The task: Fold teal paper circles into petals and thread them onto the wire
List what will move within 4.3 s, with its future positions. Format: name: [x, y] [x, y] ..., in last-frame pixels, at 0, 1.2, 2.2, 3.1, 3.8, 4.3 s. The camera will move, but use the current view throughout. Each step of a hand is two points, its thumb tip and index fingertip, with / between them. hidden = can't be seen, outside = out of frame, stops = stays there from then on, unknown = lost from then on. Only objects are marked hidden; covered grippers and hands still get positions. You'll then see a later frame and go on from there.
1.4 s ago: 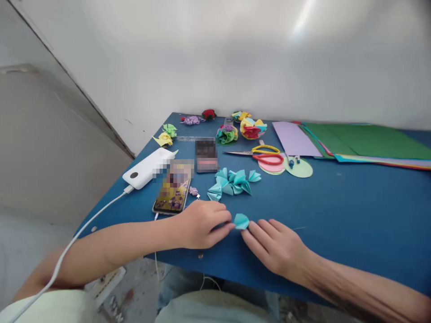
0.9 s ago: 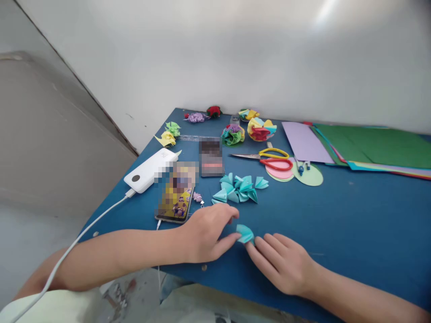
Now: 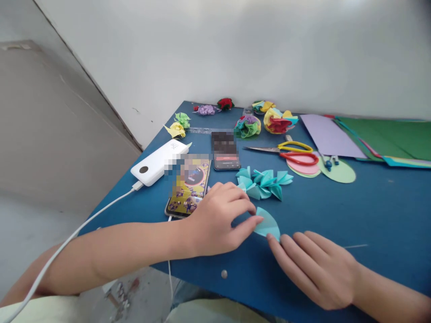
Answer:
folded teal paper petal: [267, 224] [277, 211] [271, 215] [278, 226] [286, 240] [288, 236]
thin silver wire: [347, 247] [377, 235] [362, 229] [377, 250] [415, 268] [393, 254]
left hand: [262, 220]/[257, 216] [272, 228]/[274, 222] [275, 242]/[279, 231] [271, 237]/[278, 231] [275, 241]/[281, 238] [280, 240]/[288, 237]
right hand: [288, 266]/[267, 243] [288, 233]/[288, 225] [291, 239]/[285, 231] [295, 242]/[285, 231] [312, 259]/[291, 236] [311, 261]/[292, 237]

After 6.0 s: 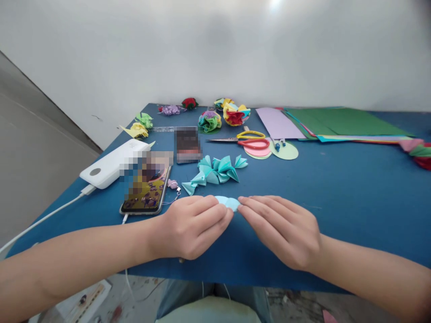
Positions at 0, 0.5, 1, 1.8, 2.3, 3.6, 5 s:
thin silver wire: [302, 207] [315, 215] [297, 201] [320, 212] [282, 203] [319, 234] [315, 226]

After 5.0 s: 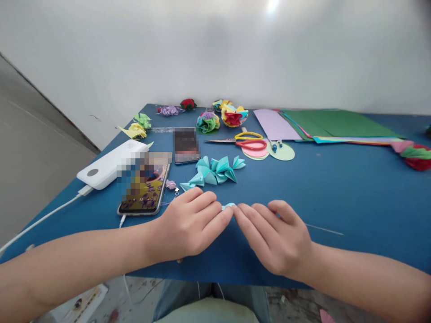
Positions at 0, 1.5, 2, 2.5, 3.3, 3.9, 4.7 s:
folded teal paper petal: [229, 206] [224, 199] [226, 202] [229, 206] [228, 200] [230, 200] [228, 204]
thin silver wire: [308, 225] hidden hidden [289, 197] [305, 208] [319, 218] [316, 211]
left hand: [225, 219]/[230, 212] [223, 238]/[229, 220] [223, 236]/[231, 218] [224, 222]/[228, 210] [224, 221]/[228, 211] [222, 210]/[222, 208] [224, 204]/[219, 213]
right hand: [246, 227]/[237, 213] [238, 236]/[233, 217] [241, 232]/[236, 215] [240, 223]/[234, 210] [240, 220]/[236, 210] [241, 218]/[236, 209] [240, 228]/[231, 215]

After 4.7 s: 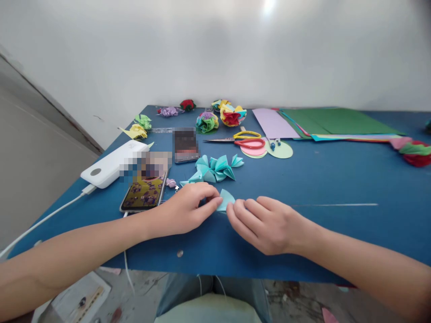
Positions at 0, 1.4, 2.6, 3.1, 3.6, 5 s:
folded teal paper petal: [226, 200] [228, 201] [223, 194] [222, 196] [227, 208] [225, 221]
thin silver wire: [310, 205] [304, 203] [286, 187] [303, 197] [311, 206] [291, 199]
left hand: [222, 200]/[217, 209] [218, 216]/[227, 198] [218, 216]/[225, 203] [218, 210]/[222, 204] [221, 207]/[229, 206] [224, 214]/[232, 217]
right hand: [237, 223]/[229, 211] [227, 220]/[237, 197] [236, 209]/[234, 204] [243, 206]/[235, 202] [253, 228]/[234, 209] [254, 238]/[233, 217]

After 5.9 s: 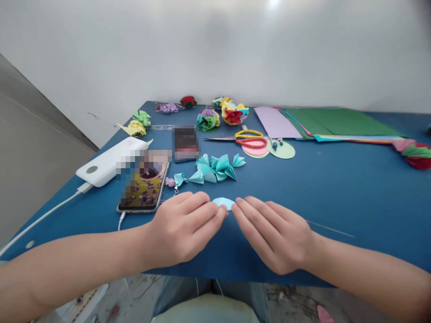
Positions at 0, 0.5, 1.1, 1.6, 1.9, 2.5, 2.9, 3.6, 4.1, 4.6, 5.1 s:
thin silver wire: [310, 223] [310, 217] [298, 203] [297, 212] [286, 192] [285, 192] [298, 204] [327, 231] [308, 219] [316, 235] [292, 196]
left hand: [219, 219]/[223, 213] [219, 221]/[224, 216] [223, 220]/[229, 212] [222, 223]/[228, 214] [225, 223]/[229, 212] [224, 226]/[229, 215] [226, 229]/[231, 216] [224, 231]/[230, 217] [226, 230]/[230, 215] [223, 220]/[229, 213] [225, 229]/[229, 218]
right hand: [248, 236]/[235, 213] [252, 238]/[236, 215] [243, 233]/[233, 212] [248, 234]/[236, 215] [239, 221]/[233, 212] [238, 223]/[232, 212] [240, 228]/[235, 217] [242, 233]/[235, 218] [236, 228]/[233, 214] [245, 227]/[236, 214] [241, 242]/[233, 217]

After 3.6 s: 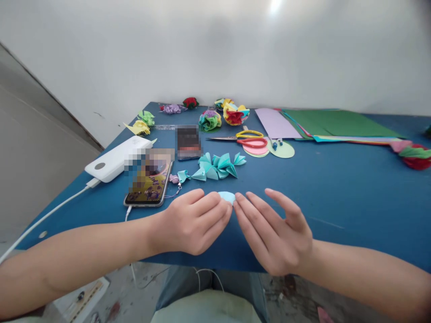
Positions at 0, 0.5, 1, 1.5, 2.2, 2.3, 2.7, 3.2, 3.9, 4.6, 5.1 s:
folded teal paper petal: [227, 196] [228, 196] [231, 200] [228, 198] [228, 211] [231, 203] [229, 214] [229, 204] [230, 212] [228, 201] [229, 205]
thin silver wire: [320, 222] [304, 212] [310, 225] [289, 190] [298, 204] hidden hidden hidden hidden [309, 221] [291, 202]
left hand: [226, 222]/[231, 210] [227, 222]/[231, 209] [224, 213]/[230, 206] [227, 220]/[230, 211] [225, 209]/[228, 206] [225, 212]/[228, 208] [226, 215]/[227, 211] [227, 212]/[229, 209] [224, 214]/[226, 211] stops
right hand: [242, 225]/[236, 211] [237, 221]/[234, 208] [245, 219]/[236, 208] [241, 233]/[234, 211] [241, 220]/[233, 208] [243, 216]/[235, 208] [242, 219]/[234, 212] [242, 210]/[240, 213] [243, 222]/[234, 210] [241, 212]/[235, 211] [239, 214]/[235, 210]

